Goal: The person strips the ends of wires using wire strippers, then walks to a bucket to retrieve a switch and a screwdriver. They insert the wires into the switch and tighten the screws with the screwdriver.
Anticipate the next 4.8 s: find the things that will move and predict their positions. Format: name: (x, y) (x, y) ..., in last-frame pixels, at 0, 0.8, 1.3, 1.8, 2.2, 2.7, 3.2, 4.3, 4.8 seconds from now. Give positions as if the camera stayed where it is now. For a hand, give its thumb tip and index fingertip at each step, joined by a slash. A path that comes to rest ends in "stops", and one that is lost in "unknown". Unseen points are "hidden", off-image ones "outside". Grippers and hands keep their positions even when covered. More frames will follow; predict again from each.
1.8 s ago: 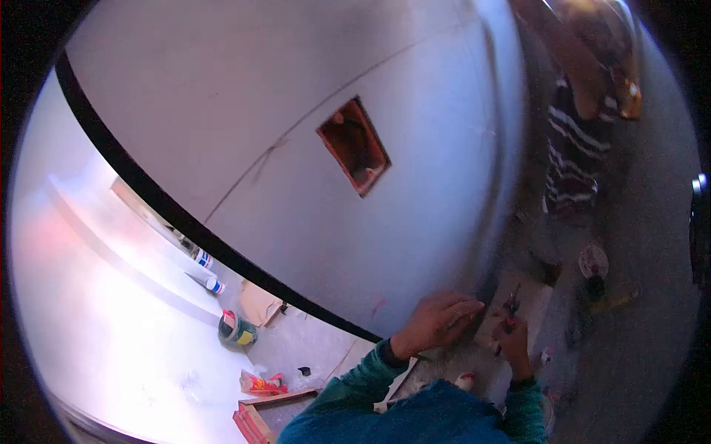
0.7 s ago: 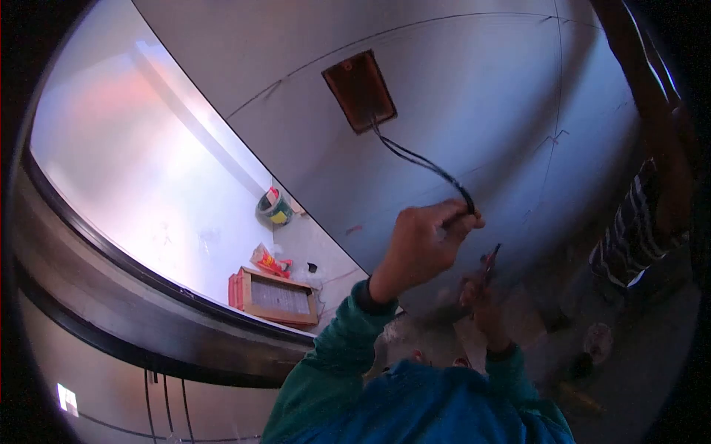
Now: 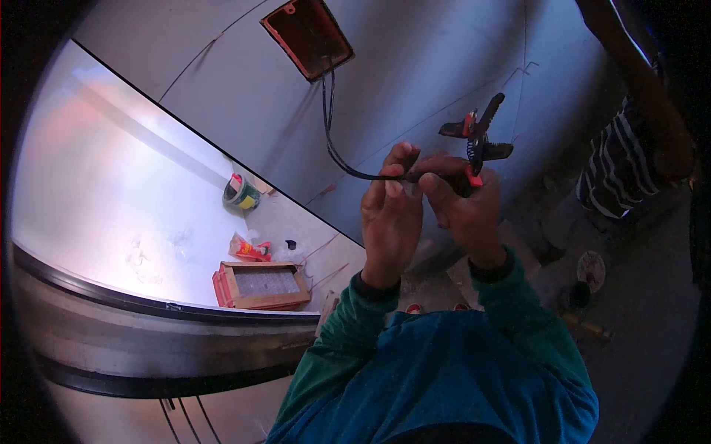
red and black wire strippers: (475, 150) (449, 131) (421, 123) (445, 124) (542, 109) (552, 140) (555, 113) (513, 82) (569, 103)
black electrical wire: (338, 155) (334, 115) (333, 114) (373, 102) (408, 69) (399, 75) (389, 101) (368, 74) (401, 96)
black electrical wire: (332, 155) (328, 116) (329, 117) (312, 121) (265, 141) (347, 129) stops
left hand: (386, 187)/(397, 166) (380, 158)/(375, 148) (348, 161)/(343, 147) (361, 169)/(369, 162) (271, 190)/(275, 197) (494, 106)/(505, 101) (516, 119)/(500, 115) (497, 88)/(463, 87) (528, 128)/(470, 129)
right hand: (424, 172)/(420, 169) (390, 159)/(386, 147) (361, 157)/(358, 147) (409, 148)/(411, 152) (513, 123)/(501, 119) (535, 127)/(527, 112) (525, 106)/(508, 100) (483, 56)/(457, 62) (560, 73)/(541, 70)

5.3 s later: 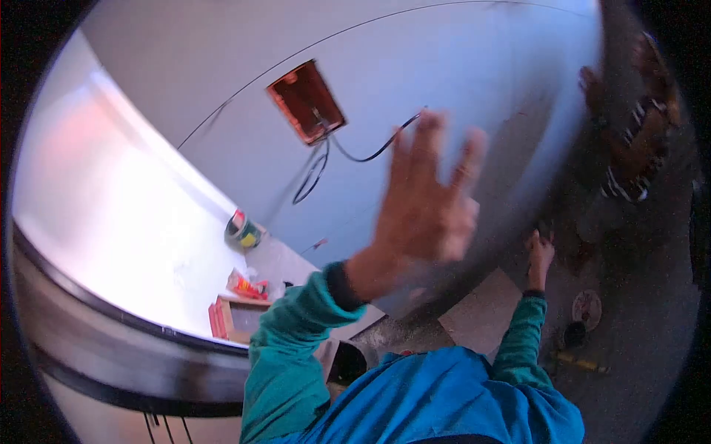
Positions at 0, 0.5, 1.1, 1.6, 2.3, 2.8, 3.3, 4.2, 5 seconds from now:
red and black wire strippers: (544, 238) (521, 291) (487, 289) (480, 252) (427, 233) (453, 186) (388, 184) (448, 58) (449, 75)
black electrical wire: (369, 158) (369, 158) (369, 158) (349, 168) (340, 189) (357, 145) (339, 150) (372, 86) (379, 96)
black electrical wire: (312, 180) (312, 180) (312, 180) (312, 180) (312, 180) (312, 180) (328, 144) (369, 105) (368, 110)
left hand: (466, 202)/(476, 132) (382, 297)/(383, 285) (385, 272)/(391, 258) (419, 175)/(409, 156) (398, 208)/(398, 202) (391, 254)/(390, 214) (291, 226)/(306, 157) (328, 140)/(323, 118) (310, 141)/(299, 119)
right hand: (535, 231)/(532, 236) (514, 295)/(518, 295) (480, 290)/(481, 287) (473, 262)/(471, 261) (425, 261)/(404, 243) (421, 193)/(418, 183) (350, 205)/(351, 171) (407, 70)/(401, 48) (410, 81)/(409, 84)

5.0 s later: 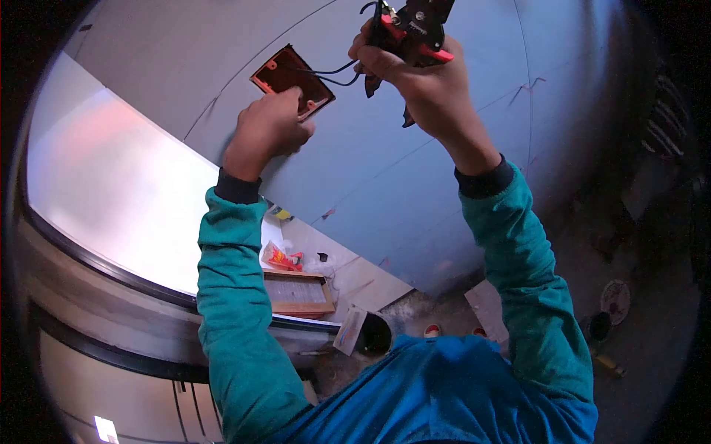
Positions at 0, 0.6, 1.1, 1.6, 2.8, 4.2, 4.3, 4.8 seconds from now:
red and black wire strippers: (413, 33) (405, 35) (412, 49) (412, 37) (423, 95) (434, 228) (428, 228) (412, 216)
black electrical wire: (341, 70) (342, 70) (335, 77) (332, 70) (352, 99) (327, 156) (325, 160) (317, 155)
black electrical wire: (342, 84) (343, 82) (338, 94) (335, 89) (345, 111) (310, 147) stops
left hand: (303, 120)/(292, 99) (325, 122)/(312, 117) (335, 112)/(310, 97) (339, 114)/(326, 105) (309, 118)/(302, 124) (397, 195)/(394, 185) (397, 198)/(393, 189) (380, 190)/(384, 182)
right hand: (364, 49)/(368, 51) (351, 62)/(351, 45) (355, 65)/(355, 60) (358, 52)/(355, 44) (380, 107)/(381, 87) (423, 249)/(403, 237) (416, 250)/(399, 240) (400, 236)/(391, 226)

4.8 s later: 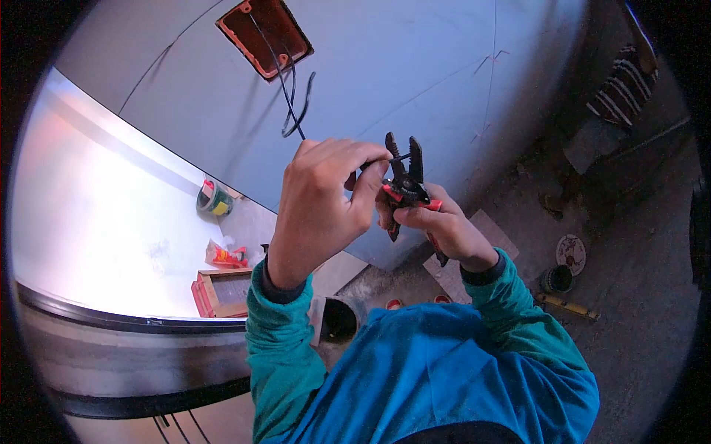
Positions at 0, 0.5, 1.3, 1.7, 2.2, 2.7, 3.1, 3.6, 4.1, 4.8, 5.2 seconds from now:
red and black wire strippers: (408, 192) (404, 183) (411, 188) (403, 181) (400, 181) (442, 164) (445, 159) (414, 159) stops
black electrical wire: (298, 127) (292, 123) (262, 118) (302, 123) (301, 130) (290, 114) (298, 117) (308, 116) stops
left hand: (379, 166)/(382, 156) (370, 159)/(374, 150) (381, 161)/(382, 154) (380, 159)/(377, 154) (396, 183)/(367, 174) (393, 154)/(338, 163) (393, 156)/(367, 159) (385, 151)/(389, 143) (376, 154)/(390, 140) stops
right hand: (399, 215)/(382, 205) (393, 206)/(388, 195) (400, 206)/(397, 191) (396, 195)/(398, 188) (391, 194)/(399, 187) (425, 180)/(420, 172) (427, 171)/(412, 159) (404, 186)/(386, 164) (404, 181)/(395, 164) (404, 184)/(393, 159) (403, 182)/(398, 165)

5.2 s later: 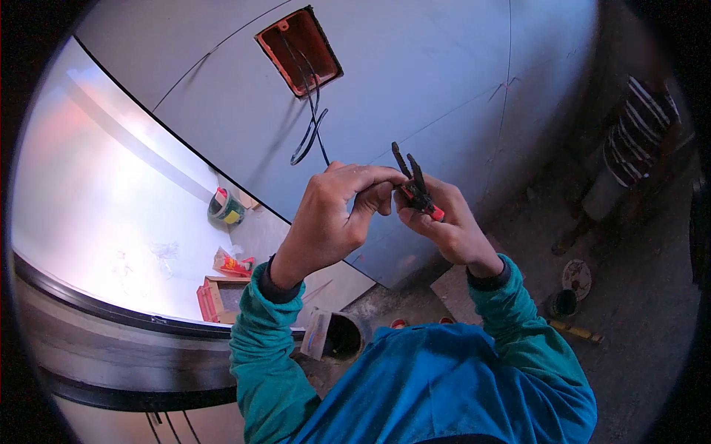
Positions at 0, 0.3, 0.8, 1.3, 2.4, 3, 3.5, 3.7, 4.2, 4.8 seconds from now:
red and black wire strippers: (418, 194) (415, 194) (407, 195) (408, 193) (411, 192) (421, 185) (418, 191) (429, 191) (414, 205) (396, 198)
black electrical wire: (323, 149) (321, 151) (311, 151) (312, 152) (315, 148) (339, 113) stops
black electrical wire: (306, 142) (306, 142) (306, 142) (306, 142) (306, 142) (306, 142) (262, 129) (310, 157) (323, 147) (344, 141)
left hand: (377, 191)/(396, 179) (380, 189)/(393, 180) (374, 187)/(386, 177) (374, 186)/(386, 179) (373, 186)/(386, 177) (333, 215)/(356, 172) (266, 166)/(252, 153) (319, 194)/(310, 198) (354, 191)/(350, 189) (378, 178)/(372, 173)
right hand: (405, 216)/(402, 200) (403, 216)/(403, 206) (395, 216)/(395, 205) (393, 214)/(397, 204) (400, 213)/(399, 199) (410, 198)/(399, 185) (407, 212)/(395, 195) (409, 202)/(406, 183) (396, 207)/(401, 174) (397, 221)/(388, 204)

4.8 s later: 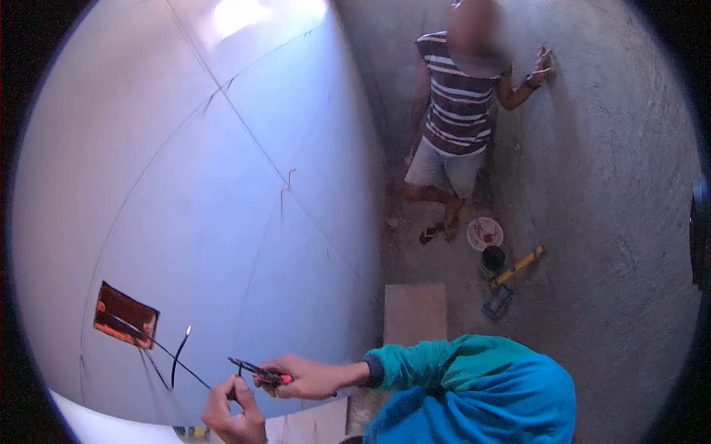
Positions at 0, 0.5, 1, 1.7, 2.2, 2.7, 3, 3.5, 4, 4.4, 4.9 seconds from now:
red and black wire strippers: (267, 375) (277, 379) (273, 368) (276, 367) (280, 369) (273, 373) (278, 370) (276, 349) (284, 364) (292, 356) (274, 357)
black electrical wire: (197, 377) (193, 390) (190, 385) (190, 379) (198, 383) (192, 388) (196, 386) (201, 353) (203, 363) (193, 372) (181, 373)
left hand: (237, 381)/(233, 379) (236, 381)/(234, 380) (237, 377)/(234, 375) (240, 372)/(237, 369) (248, 376)/(246, 373) (241, 382)/(236, 378) (246, 380)/(242, 375) (265, 357)/(250, 362) (281, 365)/(250, 383) (260, 368)/(238, 388) (209, 373)/(221, 369)
right hand: (280, 390)/(266, 382) (287, 400)/(268, 394) (280, 389)/(270, 384) (283, 386)/(265, 378) (288, 390)/(271, 382) (282, 391)/(267, 381) (286, 386)/(274, 378) (287, 360)/(277, 349) (290, 375)/(283, 367) (288, 369)/(281, 365) (273, 374)/(263, 368)

